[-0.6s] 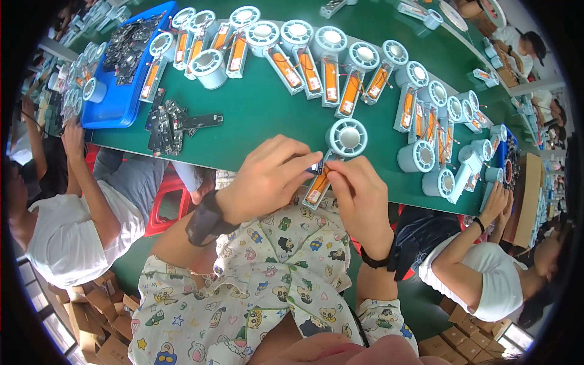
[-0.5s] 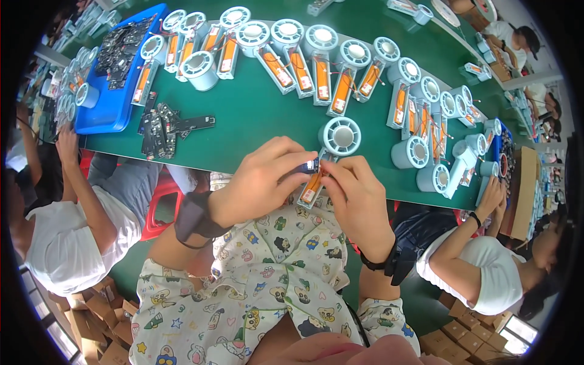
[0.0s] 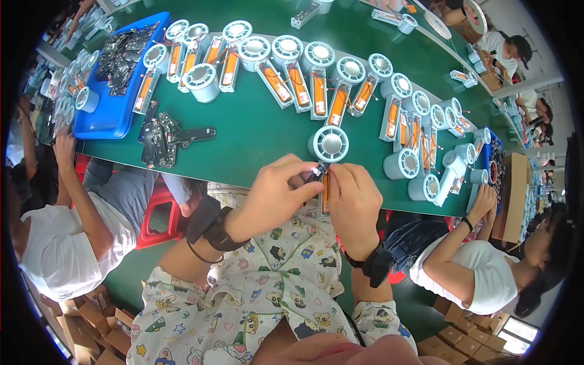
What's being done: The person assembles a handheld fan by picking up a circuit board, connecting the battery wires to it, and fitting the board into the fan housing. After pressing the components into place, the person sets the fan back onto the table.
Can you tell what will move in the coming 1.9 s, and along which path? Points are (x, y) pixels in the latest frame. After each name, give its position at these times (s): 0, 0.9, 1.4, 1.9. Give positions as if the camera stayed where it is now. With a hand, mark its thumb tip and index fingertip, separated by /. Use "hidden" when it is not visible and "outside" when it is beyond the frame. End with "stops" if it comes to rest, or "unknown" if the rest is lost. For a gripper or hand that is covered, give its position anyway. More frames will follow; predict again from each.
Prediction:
small black circuit board: (316, 172) (315, 173) (315, 171) (317, 189)
right hand: (333, 173)/(334, 164) (333, 179)/(331, 167) (334, 185)/(332, 170) (335, 185)/(332, 168)

